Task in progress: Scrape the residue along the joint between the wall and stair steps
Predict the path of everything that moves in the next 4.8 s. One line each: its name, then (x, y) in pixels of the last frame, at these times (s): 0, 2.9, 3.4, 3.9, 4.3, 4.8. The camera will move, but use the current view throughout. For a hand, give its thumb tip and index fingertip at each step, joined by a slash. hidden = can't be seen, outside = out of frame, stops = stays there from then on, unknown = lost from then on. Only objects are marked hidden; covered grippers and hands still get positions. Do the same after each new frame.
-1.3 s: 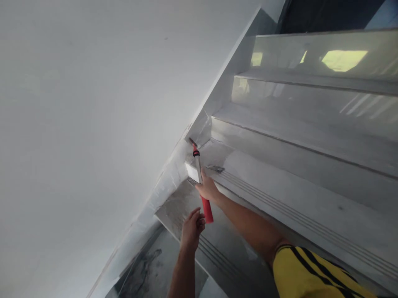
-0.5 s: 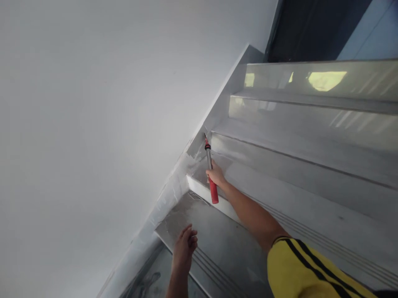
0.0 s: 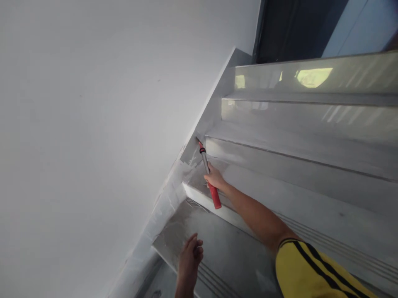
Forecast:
red-handled scraper: (208, 172) (189, 222) (193, 204) (193, 220) (199, 197) (229, 166)
right hand: (206, 174)/(206, 161) (184, 228)/(184, 206) (190, 219)/(189, 199) (191, 222)/(190, 200) (195, 205)/(193, 191) (230, 171)/(230, 169)

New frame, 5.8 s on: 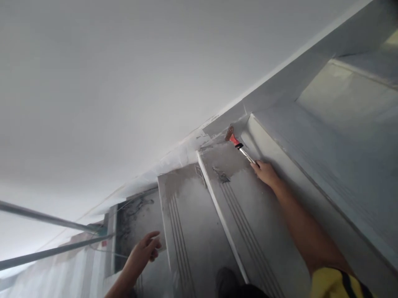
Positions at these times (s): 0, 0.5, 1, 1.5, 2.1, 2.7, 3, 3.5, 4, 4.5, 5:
red-handled scraper: (249, 158) (248, 160) (235, 163) (237, 163) (234, 153) (235, 157) (230, 162) (231, 174) (230, 171) (232, 170) (239, 167)
left hand: (162, 237)/(159, 234) (154, 246)/(156, 241) (151, 248)/(155, 243) (155, 248)/(160, 243) (156, 236)/(165, 230) (147, 238)/(158, 230) (147, 238)/(158, 230) (147, 240)/(159, 231) (144, 244)/(157, 233) stops
right hand: (251, 164)/(252, 167) (247, 164)/(252, 167) (233, 166)/(241, 168) (233, 166)/(241, 167) (239, 161)/(240, 155) (211, 157)/(212, 156) (207, 158)/(209, 156) (210, 162)/(212, 159) (212, 163)/(212, 160) (214, 161)/(215, 158) (219, 157)/(219, 155)

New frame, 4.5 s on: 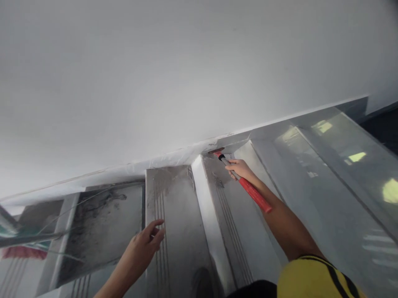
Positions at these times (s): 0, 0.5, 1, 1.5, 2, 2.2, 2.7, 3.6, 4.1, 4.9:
red-handled scraper: (240, 179) (244, 177) (245, 171) (245, 173) (244, 173) (241, 172) (246, 172) (250, 172) (249, 172) (254, 173)
left hand: (164, 232)/(165, 227) (161, 233)/(162, 227) (159, 239)/(160, 232) (154, 242)/(157, 233) (156, 238)/(158, 231) (157, 237)/(158, 229) (159, 233)/(160, 227) (159, 235)/(160, 228) (161, 235)/(161, 228) (163, 231)/(162, 227)
right hand: (226, 169)/(226, 167) (230, 167)/(228, 165) (230, 164)/(230, 163) (230, 165)/(230, 164) (230, 165)/(230, 164) (230, 165)/(230, 164) (232, 164)/(231, 162) (232, 166)/(232, 164) (232, 164)/(232, 163) (234, 164)/(233, 161)

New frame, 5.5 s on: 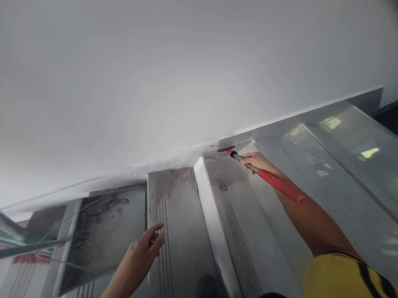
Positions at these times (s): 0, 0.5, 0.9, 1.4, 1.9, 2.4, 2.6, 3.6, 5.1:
red-handled scraper: (259, 172) (263, 170) (262, 172) (262, 174) (247, 172) (245, 174) (245, 177) stops
left hand: (164, 232)/(164, 227) (159, 236)/(160, 231) (160, 235)/(160, 230) (165, 232)/(165, 227) (159, 239)/(161, 231) (156, 242)/(159, 232) (158, 239)/(161, 232) (161, 241)/(164, 232) (157, 244)/(159, 234)

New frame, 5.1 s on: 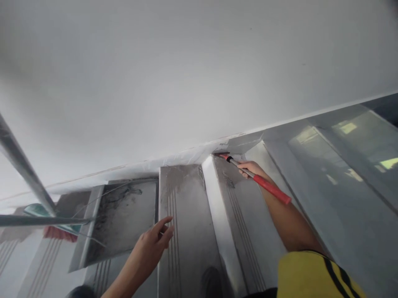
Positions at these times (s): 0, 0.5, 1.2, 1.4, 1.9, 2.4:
red-handled scraper: (253, 176) (255, 174) (253, 176) (259, 182) (256, 178) (229, 173)
left hand: (173, 225)/(173, 220) (175, 224)/(173, 219) (179, 219)/(176, 216) (179, 221)/(177, 217) (183, 224)/(176, 218) (200, 205)/(189, 198)
right hand: (237, 166)/(233, 163) (241, 165)/(236, 163) (238, 167)/(234, 166) (242, 172)/(241, 172) (253, 164)/(255, 162) (233, 164)/(236, 160)

